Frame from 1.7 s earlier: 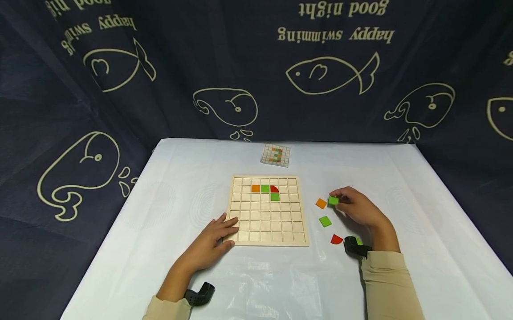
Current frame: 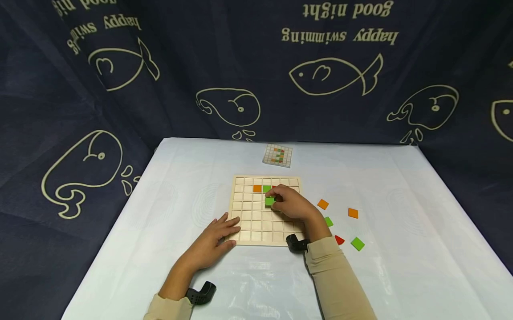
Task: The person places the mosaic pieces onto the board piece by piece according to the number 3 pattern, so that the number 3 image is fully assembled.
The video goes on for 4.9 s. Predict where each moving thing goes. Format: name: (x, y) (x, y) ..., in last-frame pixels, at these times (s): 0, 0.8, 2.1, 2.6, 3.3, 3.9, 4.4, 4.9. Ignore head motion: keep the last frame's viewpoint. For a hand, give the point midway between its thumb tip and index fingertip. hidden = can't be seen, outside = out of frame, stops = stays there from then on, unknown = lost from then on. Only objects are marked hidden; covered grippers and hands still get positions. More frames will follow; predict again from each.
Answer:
orange square tile: (323, 204) (323, 204) hidden (324, 204) (323, 203) (314, 202) (295, 201) (283, 203)
right hand: (270, 202) (268, 207) (317, 198) (324, 205) (324, 205) (315, 202) (297, 202) (283, 204)

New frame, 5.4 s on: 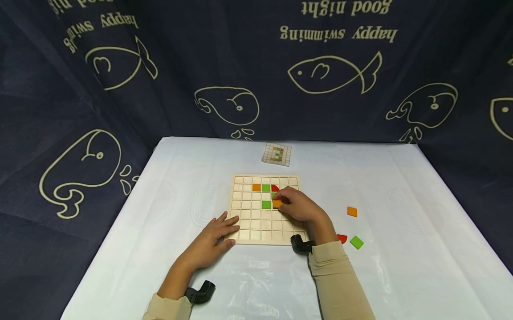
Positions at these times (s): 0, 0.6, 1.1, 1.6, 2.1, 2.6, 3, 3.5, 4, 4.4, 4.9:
green square tile: (326, 221) (326, 221) (326, 221) (326, 221) (326, 221) (327, 221) (325, 220) (324, 219) (324, 219) (322, 218) (305, 214)
right hand: (278, 204) (277, 206) (288, 200) (313, 205) (325, 216) (326, 221) (326, 221) (327, 221) (326, 222) (324, 220) (306, 216)

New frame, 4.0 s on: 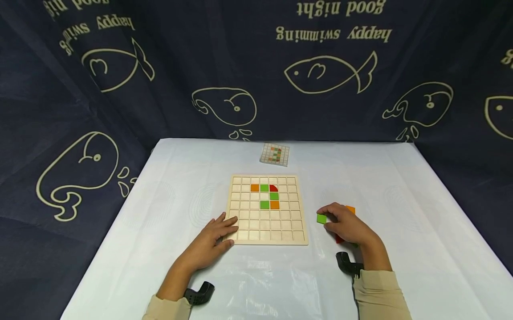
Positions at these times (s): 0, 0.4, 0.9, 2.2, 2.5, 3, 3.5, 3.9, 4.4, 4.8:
green square tile: (321, 219) (320, 218) (303, 213) (275, 214) stops
right hand: (324, 221) (322, 220) (304, 215) (277, 216) (283, 214) (317, 218) (342, 231) (340, 239) stops

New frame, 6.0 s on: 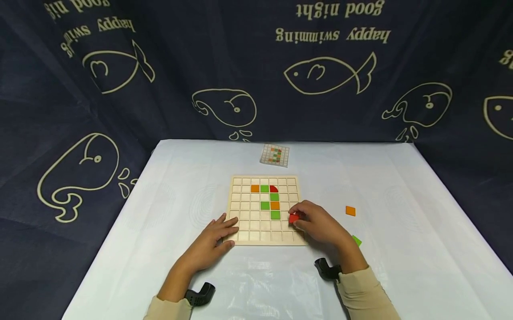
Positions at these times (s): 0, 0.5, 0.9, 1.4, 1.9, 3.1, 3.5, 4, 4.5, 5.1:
red quarter-circle tile: (293, 218) (277, 222) stops
orange square tile: (350, 211) (350, 211) (350, 211) (350, 211) (350, 211) (351, 211) (350, 210) (351, 211) (349, 210) (328, 204)
right hand: (293, 221) (277, 224) (277, 226) (277, 225) (287, 217) (353, 209) (352, 211) (353, 212) (351, 211) (330, 206)

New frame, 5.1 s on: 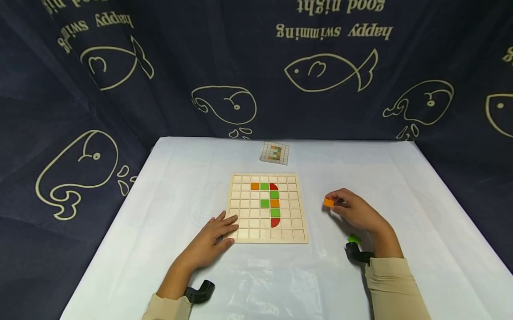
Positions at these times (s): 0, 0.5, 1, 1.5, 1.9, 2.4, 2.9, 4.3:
orange square tile: (329, 203) (303, 201) (278, 206) (265, 213) (256, 218) (254, 222) stops
right hand: (330, 205) (305, 203) (280, 208) (265, 215) (256, 219) (255, 224) (255, 222) (327, 220)

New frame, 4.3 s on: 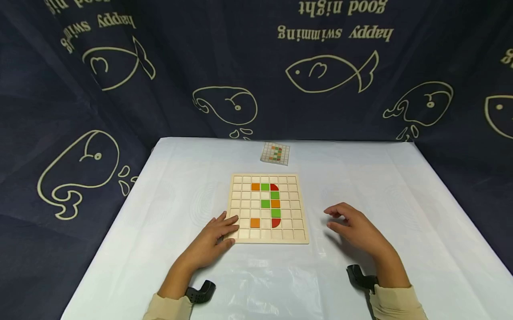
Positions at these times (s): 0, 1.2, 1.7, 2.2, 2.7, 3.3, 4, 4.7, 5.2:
green square tile: hidden (354, 237) (353, 236) (345, 231) (319, 222) (290, 216) (267, 220) stops
right hand: (328, 220) (351, 239) (353, 238) (345, 233) (319, 224) (290, 219) (266, 222) (266, 224) (271, 223)

